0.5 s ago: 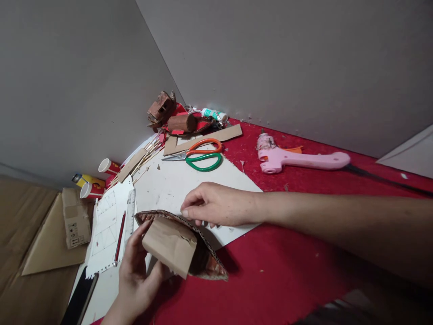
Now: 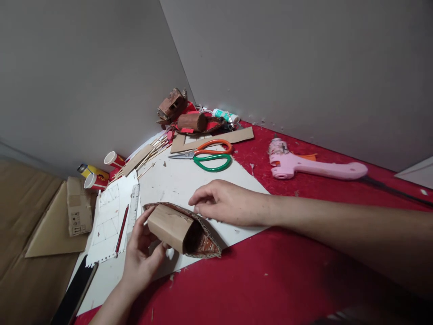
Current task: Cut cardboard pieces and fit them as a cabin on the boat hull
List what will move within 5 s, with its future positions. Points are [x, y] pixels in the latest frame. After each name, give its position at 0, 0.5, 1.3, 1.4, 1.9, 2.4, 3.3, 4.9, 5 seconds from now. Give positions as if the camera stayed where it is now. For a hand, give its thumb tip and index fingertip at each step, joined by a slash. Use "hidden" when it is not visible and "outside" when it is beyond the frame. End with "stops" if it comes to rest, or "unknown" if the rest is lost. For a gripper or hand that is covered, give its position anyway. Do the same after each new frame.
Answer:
cardboard boat hull: [186, 231] [191, 232] [198, 243] [198, 243] [197, 242] [191, 241] [184, 221] [188, 235] [187, 234]
curved cardboard cabin piece: [171, 227] [180, 226] [196, 233] [196, 234] [194, 233] [189, 229] [182, 206] [189, 235] [188, 234]
left hand: [166, 237]/[154, 209] [173, 242]/[161, 214] [180, 258]/[168, 220] [179, 258]/[168, 220] [177, 255]/[167, 218] [169, 252]/[156, 227] [162, 202]/[184, 193] [164, 209]/[183, 200] [164, 207]/[184, 200]
right hand: [200, 210]/[189, 213] [205, 227]/[195, 224] [208, 226]/[204, 228] [207, 226]/[203, 227] [205, 227]/[201, 226] [200, 225]/[199, 224] [192, 222]/[186, 211] [180, 231]/[157, 214] [176, 237]/[156, 209]

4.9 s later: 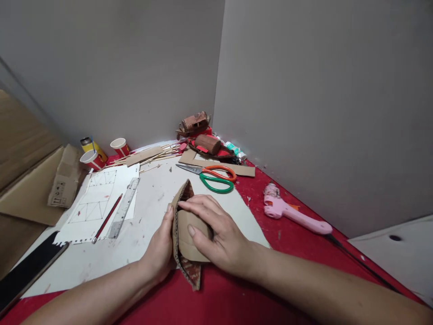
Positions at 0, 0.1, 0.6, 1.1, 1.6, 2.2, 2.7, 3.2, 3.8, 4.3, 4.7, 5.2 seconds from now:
cardboard boat hull: [185, 237] [183, 236] [168, 222] [166, 222] [169, 225] [172, 222] [175, 221] [178, 225] [178, 230] [179, 230] [180, 226] [177, 219]
curved cardboard cabin piece: [192, 235] [191, 233] [164, 212] [162, 210] [166, 217] [172, 212] [175, 207] [180, 215] [181, 229] [181, 226] [183, 221] [187, 222]
left hand: [171, 206]/[186, 204] [171, 204]/[186, 204] [167, 196]/[189, 208] [165, 199]/[186, 209] [163, 199]/[185, 209] [162, 196]/[186, 206] [164, 197]/[188, 204] [165, 197]/[186, 201] [168, 202]/[184, 199] stops
right hand: [190, 228]/[175, 206] [188, 231]/[177, 201] [219, 188]/[205, 175] [209, 197]/[197, 190] [207, 197]/[196, 190] [213, 195]/[201, 191] [208, 196]/[201, 197] [211, 207]/[204, 184] [184, 260]/[170, 222] [183, 253]/[171, 214] [182, 249]/[189, 192] [177, 248]/[186, 192]

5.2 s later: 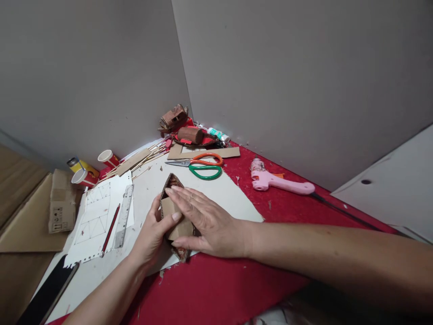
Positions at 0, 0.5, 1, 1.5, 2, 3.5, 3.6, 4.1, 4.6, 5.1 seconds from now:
cardboard boat hull: [172, 218] [167, 213] [162, 211] [171, 217] [173, 219] [175, 233] [176, 233] stops
curved cardboard cabin piece: [177, 218] [164, 208] [160, 206] [170, 215] [172, 214] [177, 225] stops
right hand: [174, 244]/[168, 191] [190, 194]/[187, 155] [186, 195]/[182, 170] [177, 202]/[180, 178] [178, 201]/[179, 182] [176, 209]/[177, 185] stops

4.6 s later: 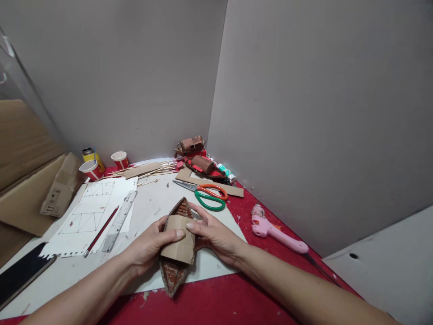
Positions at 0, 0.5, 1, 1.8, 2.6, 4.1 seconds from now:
cardboard boat hull: [177, 247] [178, 247] [177, 247] [180, 246] [175, 237] [179, 239]
curved cardboard cabin piece: [179, 238] [179, 239] [179, 238] [181, 238] [174, 223] [179, 228]
left hand: [186, 231]/[185, 220] [187, 232]/[185, 221] [186, 232]/[185, 222] [189, 236]/[185, 220] [177, 217]/[183, 215] [167, 210]/[180, 211]
right hand: [186, 223]/[185, 204] [185, 223]/[187, 204] [185, 228]/[187, 203] [187, 228]/[189, 202] [193, 221]/[193, 194] [185, 246]/[176, 219]

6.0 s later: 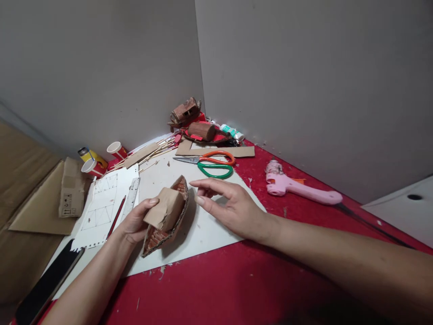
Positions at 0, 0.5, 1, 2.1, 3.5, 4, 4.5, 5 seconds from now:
cardboard boat hull: [167, 219] [173, 211] [182, 215] [163, 198] [172, 182] [172, 182] [170, 188] [171, 189]
curved cardboard cabin piece: [164, 209] [171, 201] [181, 203] [160, 192] [170, 174] [172, 173] [172, 177] [172, 179]
left hand: [160, 200]/[172, 201] [167, 193]/[172, 192] [169, 193]/[176, 185] [139, 188]/[154, 178] [158, 194]/[151, 178] [166, 198]/[153, 178] [171, 204]/[156, 183] [174, 207]/[164, 186]
right hand: [198, 198]/[188, 187] [194, 208]/[183, 190] [194, 219]/[176, 190] [179, 223]/[179, 202] [202, 183]/[193, 168] [198, 193]/[190, 160] [200, 200]/[184, 164] [202, 204]/[184, 164]

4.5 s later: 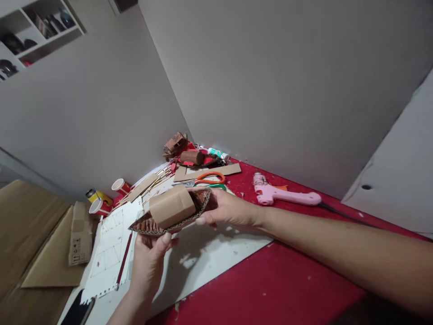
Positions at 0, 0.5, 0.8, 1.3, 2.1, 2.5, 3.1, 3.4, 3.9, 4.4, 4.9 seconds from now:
cardboard boat hull: [171, 216] [172, 217] [173, 216] [171, 218] [160, 225] [170, 228] [158, 205] [158, 216] [158, 216] hidden hidden
curved cardboard cabin piece: [171, 206] [171, 207] [172, 207] [171, 208] [175, 208] [186, 214] [189, 195] [188, 188] [156, 247] [154, 234] [153, 223]
left hand: [172, 231]/[159, 213] [176, 233]/[166, 214] [176, 231]/[165, 214] [170, 231]/[155, 208] [175, 232]/[152, 212] [183, 238]/[163, 216] [165, 221]/[158, 215] [142, 247]/[137, 244] [141, 251]/[146, 245] [149, 248]/[154, 241] [147, 231]/[147, 226]
right hand: [196, 223]/[179, 193] [198, 226]/[179, 193] [197, 225]/[178, 194] [198, 226]/[179, 196] [199, 192]/[200, 196] [193, 206]/[204, 210] [199, 194]/[210, 197] [199, 193]/[208, 198] [174, 244]/[184, 248] [169, 246]/[187, 266] [216, 197]/[209, 195]

